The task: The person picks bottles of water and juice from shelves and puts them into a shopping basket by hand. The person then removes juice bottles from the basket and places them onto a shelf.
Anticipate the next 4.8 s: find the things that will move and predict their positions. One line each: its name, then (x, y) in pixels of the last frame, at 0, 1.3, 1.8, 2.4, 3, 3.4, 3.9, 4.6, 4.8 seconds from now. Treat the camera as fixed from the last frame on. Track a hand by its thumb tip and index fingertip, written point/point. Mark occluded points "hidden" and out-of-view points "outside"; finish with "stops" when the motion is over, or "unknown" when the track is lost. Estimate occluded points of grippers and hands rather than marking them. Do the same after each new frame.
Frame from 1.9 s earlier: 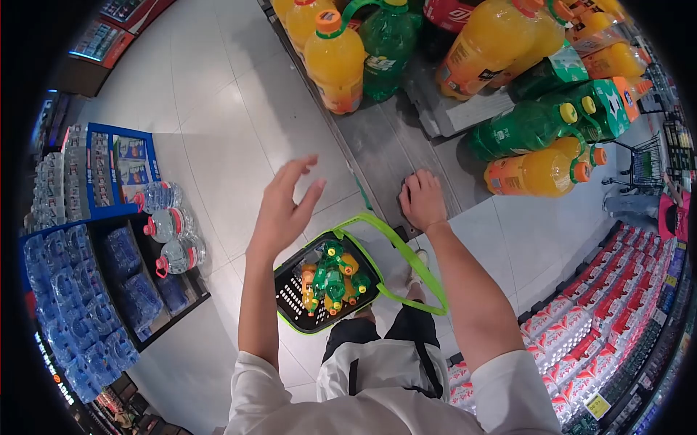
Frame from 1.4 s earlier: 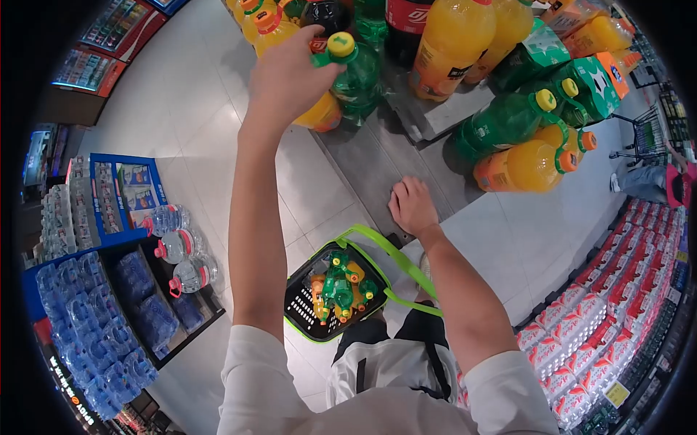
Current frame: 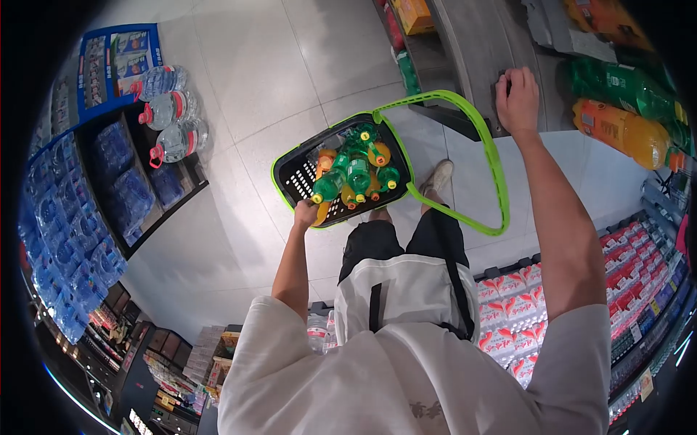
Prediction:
green soda and orange juice twin pack: (326, 194) (330, 180) stops
green soda and orange juice twin pack: (621, 112) (621, 112) (628, 99) (544, 104) (312, 191) (301, 205) (323, 201) (317, 176) (317, 176)
left hand: (318, 206)/(315, 206) (429, 119)/(420, 95) unknown

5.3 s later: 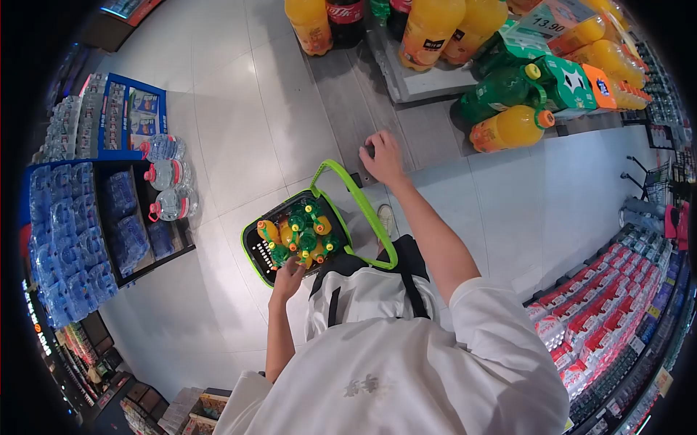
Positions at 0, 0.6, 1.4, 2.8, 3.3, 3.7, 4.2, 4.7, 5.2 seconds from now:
green soda and orange juice twin pack: (503, 111) (501, 109) (472, 143) (247, 294) (244, 269) (262, 256) (254, 249) stops
left hand: (302, 265)/(298, 260) (331, 266)/(322, 259) (264, 306)/(261, 299) (269, 283)/(276, 280) (315, 361)/(320, 358) (317, 370)/(322, 368) (277, 340)/(281, 338) (319, 311)/(324, 313) (324, 310)/(337, 315)
right hand: (367, 150)/(373, 144) (544, 111)/(563, 100) (494, 131)/(497, 136) (213, 322)/(214, 318) (233, 273)/(234, 274) (259, 265)/(263, 260) (318, 246)/(313, 241) (353, 220)/(345, 198) (359, 203)/(355, 181)

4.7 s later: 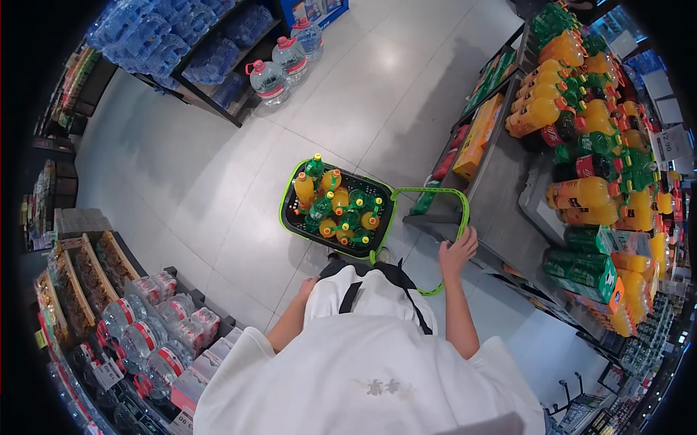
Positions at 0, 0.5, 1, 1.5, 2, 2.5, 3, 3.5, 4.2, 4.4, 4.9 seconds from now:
green soda and orange juice twin pack: (309, 181) (309, 181) (309, 181) (309, 181) (309, 181) (309, 181) (309, 181) (300, 172) (317, 138) (353, 96) (486, 74)
left hand: (317, 276)/(315, 281) (343, 280)/(342, 293) (336, 275)/(334, 286) (331, 273)/(330, 283) (294, 285)/(294, 290) (217, 311)/(224, 313) (190, 261)/(193, 264) (196, 171)/(197, 175) (280, 71)/(279, 78) (301, 56)/(299, 62) (359, 51)/(353, 58)
right hand: (451, 242)/(466, 227) (457, 236)/(471, 223) (460, 230)/(474, 220) (460, 229)/(474, 219) (462, 232)/(477, 224) (322, 252)/(333, 246) (301, 189)/(313, 191) (294, 171)/(297, 175) (323, 150)/(320, 152) (358, 115)/(355, 115) (512, 92)/(510, 91)

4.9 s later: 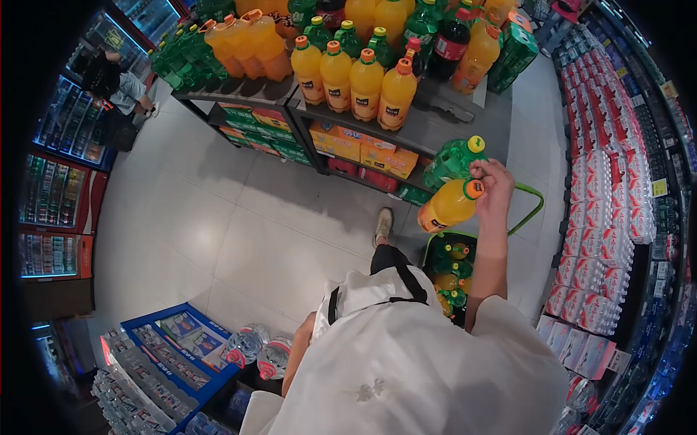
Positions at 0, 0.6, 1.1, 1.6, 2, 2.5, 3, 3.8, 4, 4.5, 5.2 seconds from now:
green soda and orange juice twin pack: (444, 297) (444, 297) (444, 297) (444, 297) (444, 297) (444, 297) (444, 297) (454, 298) (454, 297) (501, 302) (512, 126)
green soda and orange juice twin pack: (451, 185) (447, 71) (441, 64) (435, 84) (430, 106) (430, 102) (425, 100) stops
left hand: (324, 310)/(328, 313) (340, 222)/(334, 226) (358, 164)/(351, 163) (436, 146)/(433, 141) (433, 142)/(429, 138) (423, 152)/(428, 142) (442, 165)/(445, 162) (461, 184)/(473, 169) (462, 184)/(474, 170) (461, 185)/(472, 165) (468, 184)/(471, 180)
right hand: (485, 162)/(485, 163) (462, 67)/(463, 71) (452, 66)/(452, 69) (450, 64)/(449, 66) (462, 85)/(460, 82) (447, 118)/(449, 114) (384, 333)/(381, 330) (448, 288)/(446, 290) (448, 292)/(447, 293) (505, 304)/(501, 303) (525, 138)/(523, 128)

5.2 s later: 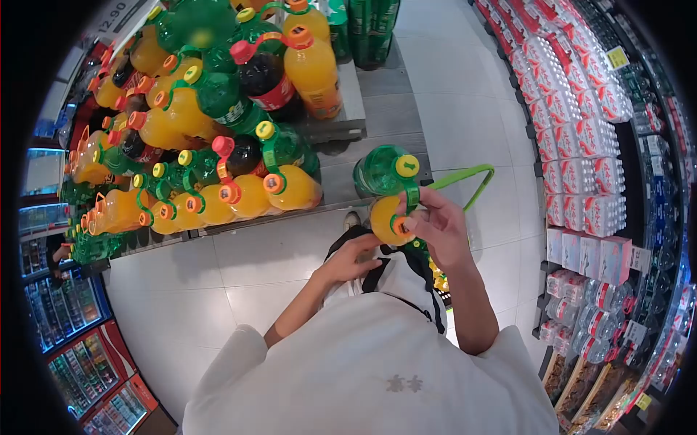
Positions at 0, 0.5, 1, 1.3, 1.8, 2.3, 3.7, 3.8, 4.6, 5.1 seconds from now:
green soda and orange juice twin pack: hidden hidden hidden hidden hidden (444, 272) (495, 307) (506, 307) (406, 180) (380, 160)
green soda and orange juice twin pack: (389, 196) (292, 137) (330, 158) stops
left hand: (377, 261)/(382, 244) (362, 224)/(357, 198) (362, 224)/(358, 197) (359, 222)/(356, 194) (406, 210)/(403, 181) (437, 167)/(436, 155) (432, 169)/(428, 157) (443, 190)/(438, 178) (417, 231)/(399, 187) (392, 209)/(387, 200)
right hand: (409, 225)/(404, 198) (316, 158)/(312, 140) (367, 150)/(362, 132) (355, 164)/(352, 141) (440, 261)/(435, 258) (428, 325)/(426, 326) (486, 324)/(487, 319) (500, 328)/(502, 324) (436, 192)/(426, 179) (369, 147)/(371, 133)

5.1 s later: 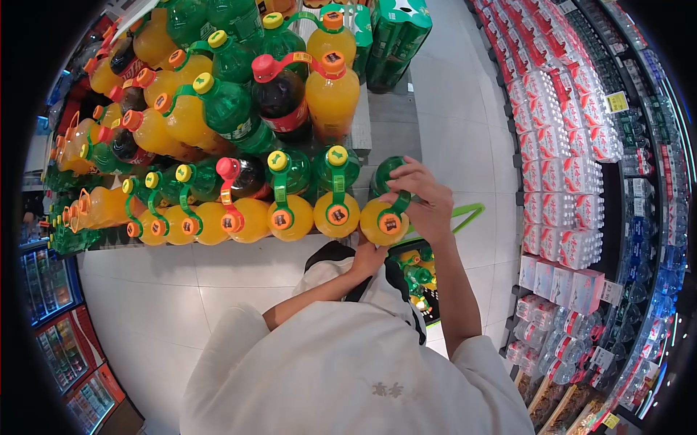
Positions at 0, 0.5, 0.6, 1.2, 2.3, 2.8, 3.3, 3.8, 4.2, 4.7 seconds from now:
black shopping basket with green handle: (417, 278) (417, 278) (417, 278) (417, 278) (417, 278) (421, 286) (436, 285) (448, 293) (445, 299) (444, 302)
green soda and orange juice twin pack: (388, 202) (385, 184) (383, 188) (378, 194) (370, 188) stops
left hand: (386, 242)/(382, 231) (386, 227)/(386, 226) (387, 227)/(386, 224) (389, 235)/(385, 228) (423, 260)/(427, 232) (475, 274)/(472, 265) (510, 283)/(509, 276) (528, 298)/(525, 289) (529, 319)/(526, 311) (513, 328)/(522, 318)
right hand: (386, 198)/(392, 187) (413, 172)/(415, 159) (427, 165)/(424, 152) (396, 175)/(384, 177) (440, 301)/(428, 304) (395, 367)/(390, 366) (396, 369)/(390, 364) (419, 338)/(413, 332) (411, 293)/(406, 287) (463, 226)/(460, 221)

